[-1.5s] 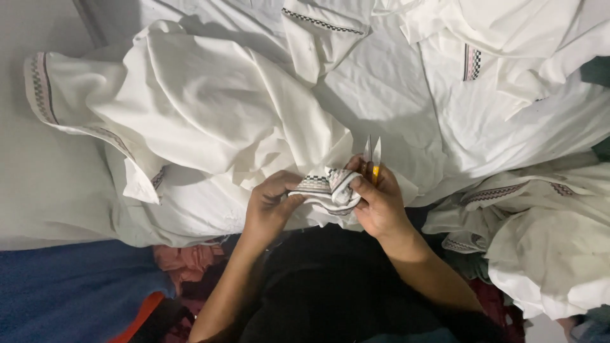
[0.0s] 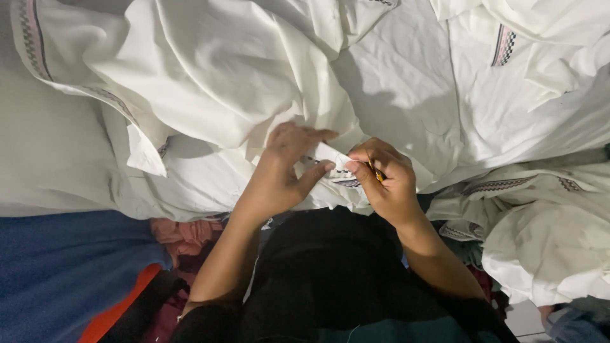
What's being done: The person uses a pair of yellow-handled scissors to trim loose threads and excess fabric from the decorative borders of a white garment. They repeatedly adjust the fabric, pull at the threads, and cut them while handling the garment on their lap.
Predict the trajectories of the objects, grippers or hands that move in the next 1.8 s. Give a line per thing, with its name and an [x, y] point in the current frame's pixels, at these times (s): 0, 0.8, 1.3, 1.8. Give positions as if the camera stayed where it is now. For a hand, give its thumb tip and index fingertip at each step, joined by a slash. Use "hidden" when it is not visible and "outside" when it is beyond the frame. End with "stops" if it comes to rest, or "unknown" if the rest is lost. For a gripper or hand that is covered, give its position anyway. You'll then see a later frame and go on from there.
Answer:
yellow-handled scissors: [376, 171] [464, 123] [378, 149] [384, 151]
left hand: [333, 163]/[334, 131] [313, 143]/[316, 139] [316, 155]/[310, 141] [303, 142]/[301, 150]
right hand: [347, 159]/[350, 156] [443, 118]/[444, 120] [351, 162]/[350, 152] [361, 169]/[356, 160]

